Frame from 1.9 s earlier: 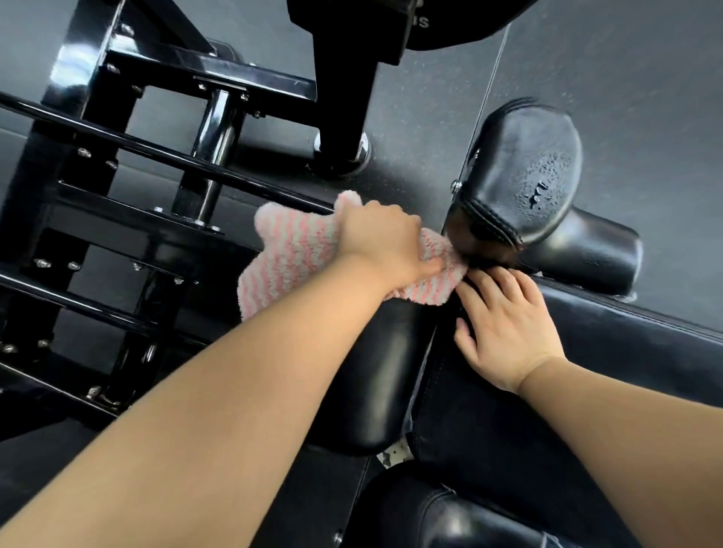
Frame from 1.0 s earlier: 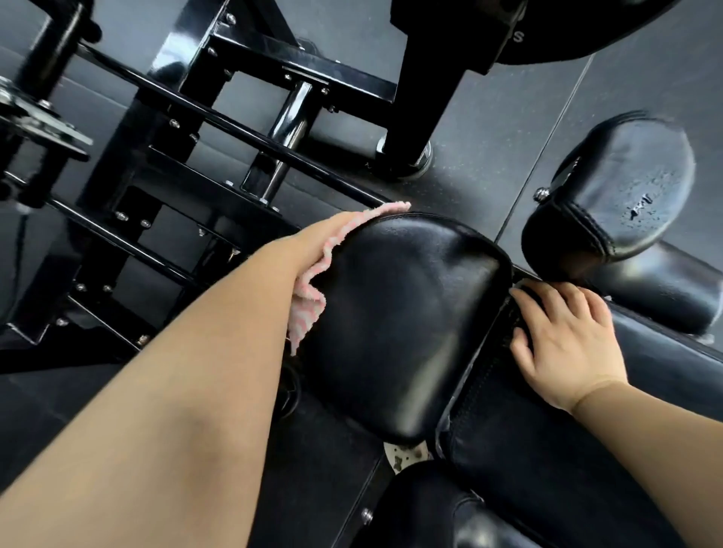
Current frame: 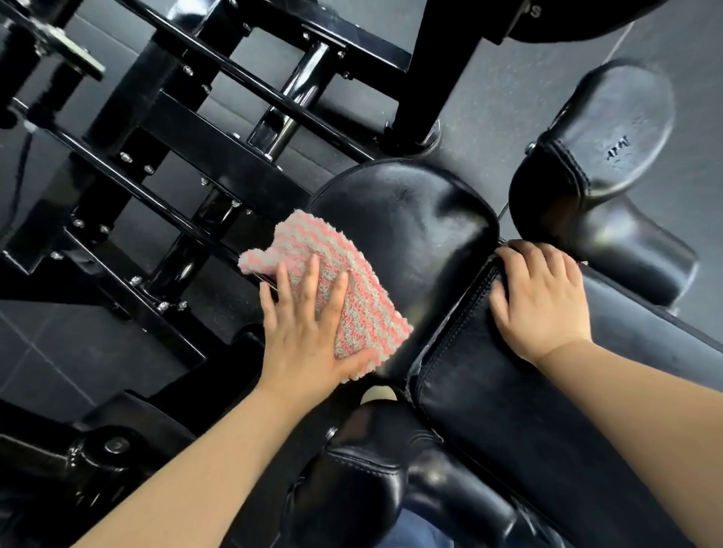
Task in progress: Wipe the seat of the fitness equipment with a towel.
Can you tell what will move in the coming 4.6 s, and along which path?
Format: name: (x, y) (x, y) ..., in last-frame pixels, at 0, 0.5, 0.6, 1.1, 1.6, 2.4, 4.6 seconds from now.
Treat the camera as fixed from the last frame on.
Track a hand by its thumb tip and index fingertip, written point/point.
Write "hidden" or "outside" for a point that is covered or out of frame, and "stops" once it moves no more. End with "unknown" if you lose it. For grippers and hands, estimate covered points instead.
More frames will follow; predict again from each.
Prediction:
pink and white striped towel: (333, 292) (361, 205) (372, 207) (439, 272) (551, 333) (548, 320) (628, 72)
left hand: (384, 339)/(348, 264) (480, 200)/(464, 157) (487, 212)/(480, 162) (531, 278)/(516, 235) (639, 418)/(665, 364) (510, 299)/(511, 302) (566, 59)/(543, 64)
right hand: (497, 278)/(508, 254) (498, 278)/(506, 254) (505, 274)/(511, 252) (657, 332)/(663, 312) (677, 399)/(667, 359) (622, 288)/(625, 282) (620, 55)/(588, 75)

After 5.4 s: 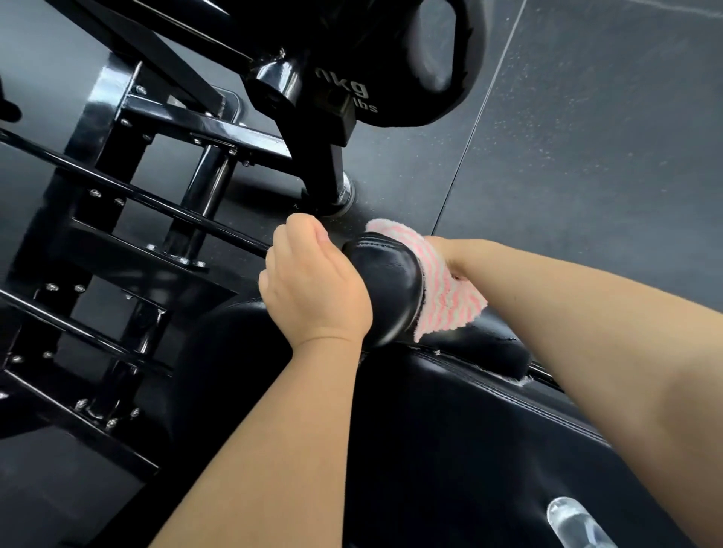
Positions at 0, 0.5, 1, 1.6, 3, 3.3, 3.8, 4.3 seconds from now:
pink and white striped towel: (438, 285) (499, 323) (491, 301) (432, 286) (433, 312) (395, 357) (354, 311) (327, 280)
left hand: (310, 239)/(319, 236) (306, 244)/(321, 237) (322, 240)/(332, 235) (327, 241)/(332, 234) (291, 274)/(313, 281) (327, 357)/(373, 370) (266, 344)/(265, 330) (399, 279)/(379, 222)
right hand: (387, 248)/(403, 286) (455, 282)/(477, 321) (500, 303)/(525, 310) (413, 265)/(427, 250) (426, 269)/(396, 279) (394, 346)/(384, 355) (401, 291)/(379, 304) (402, 240)/(396, 221)

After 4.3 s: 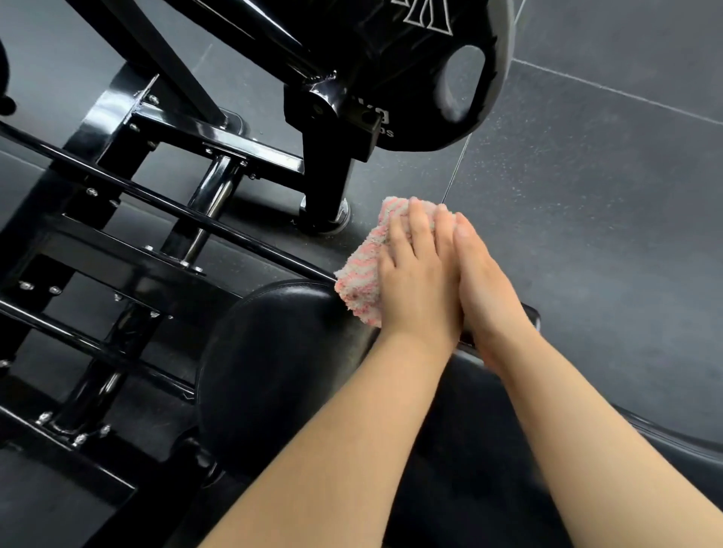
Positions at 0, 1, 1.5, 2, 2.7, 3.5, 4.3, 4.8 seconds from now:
pink and white striped towel: (378, 260) (399, 256) (397, 323) (411, 294) (446, 265) (399, 289) (431, 278) (465, 288)
left hand: (446, 257)/(428, 211) (378, 242)/(410, 271) (377, 277)/(403, 281) (397, 267)/(405, 281) (458, 215)/(452, 227) (384, 281)/(366, 244) (352, 213)/(370, 205) (409, 196)/(403, 200)
right hand: (458, 220)/(442, 211) (479, 295)/(478, 305) (485, 293)/(485, 305) (490, 309)/(488, 311) (494, 320)/(478, 293) (378, 242)/(395, 230) (382, 238)/(401, 246) unknown

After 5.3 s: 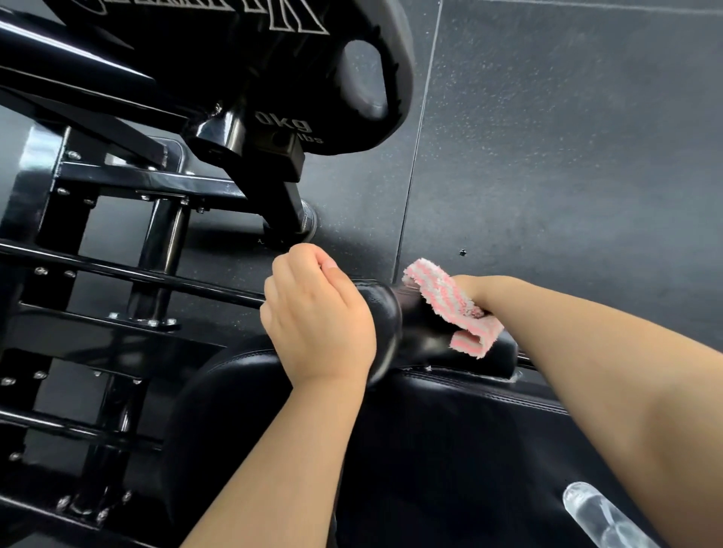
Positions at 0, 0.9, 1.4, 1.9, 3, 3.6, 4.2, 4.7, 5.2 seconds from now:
pink and white striped towel: (454, 307) (473, 325) (397, 334) (353, 305) (410, 400) outside outside (607, 482) outside
clear spray bottle with white nozzle: (610, 522) (610, 522) (610, 522) (610, 522) (610, 522) (610, 522) (623, 544) outside outside
left hand: (319, 264)/(327, 265) (323, 261)/(330, 263) (271, 261)/(287, 269) (234, 329)/(245, 319) (279, 440)/(285, 417) outside/(408, 517) (525, 527)/(441, 486) outside/(685, 449) outside/(540, 547)
right hand: (450, 291)/(454, 294) (443, 295)/(495, 302) (389, 284)/(364, 323) (297, 338)/(313, 278) (365, 446)/(357, 401) outside (587, 540)/(612, 495) outside outside

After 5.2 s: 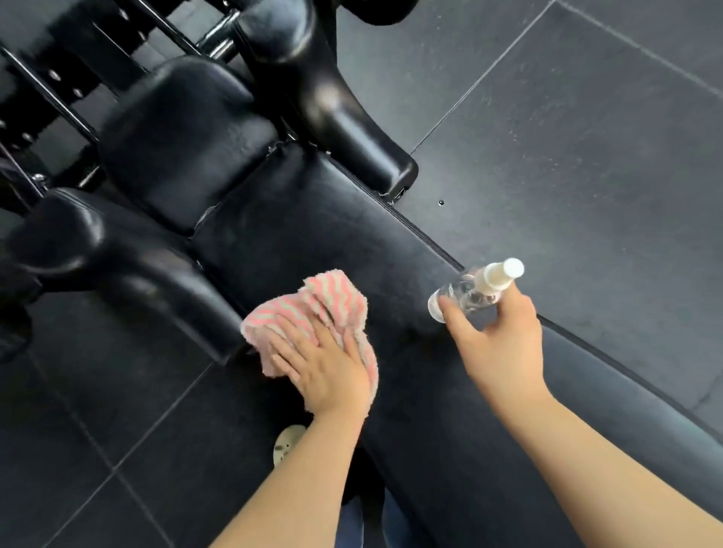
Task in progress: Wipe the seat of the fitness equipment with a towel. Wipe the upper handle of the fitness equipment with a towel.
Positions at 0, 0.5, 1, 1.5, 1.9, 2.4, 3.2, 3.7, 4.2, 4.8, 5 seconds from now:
pink and white striped towel: (316, 328) (358, 337) (358, 237) hidden hidden hidden hidden hidden hidden hidden hidden
clear spray bottle with white nozzle: (474, 290) (492, 290) hidden hidden hidden hidden hidden hidden hidden hidden hidden
left hand: (358, 332)/(327, 320) (355, 329)/(365, 323) (324, 201)/(385, 174) unknown
right hand: (443, 294)/(463, 295) (457, 294)/(479, 276) (476, 208)/(568, 141) unknown

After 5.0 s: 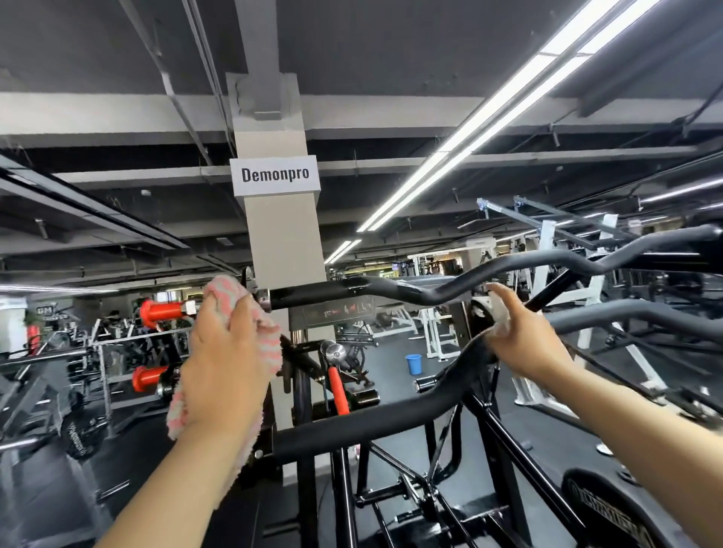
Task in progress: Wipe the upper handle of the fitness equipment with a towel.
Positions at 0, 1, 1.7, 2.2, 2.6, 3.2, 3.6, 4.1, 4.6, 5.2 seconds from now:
pink and white striped towel: (243, 345) (241, 364) (322, 341) (331, 313) (332, 317) (325, 314) (324, 309) (331, 307) (348, 311) (372, 305)
clear spray bottle with white nozzle: (508, 333) (408, 462) (410, 364) (404, 285) (378, 267) (385, 305) (378, 309) (382, 303) (421, 293) (452, 298)
left hand: (239, 354)/(235, 306) (247, 348)/(236, 291) (335, 326)/(290, 269) (276, 275)/(258, 244) (302, 260)/(292, 267) (304, 304)/(298, 297) (292, 297)/(298, 295) (299, 295)/(292, 271) (357, 283)/(340, 275) (398, 269)/(374, 279)
right hand: (495, 339)/(489, 290) (386, 452)/(367, 397) (370, 344)/(367, 326) (381, 269)/(391, 252) (355, 257)/(357, 235) (355, 310)/(342, 297) (351, 311)/(344, 298) (361, 297)/(345, 281) (397, 290)/(390, 276) (426, 298)/(419, 285)

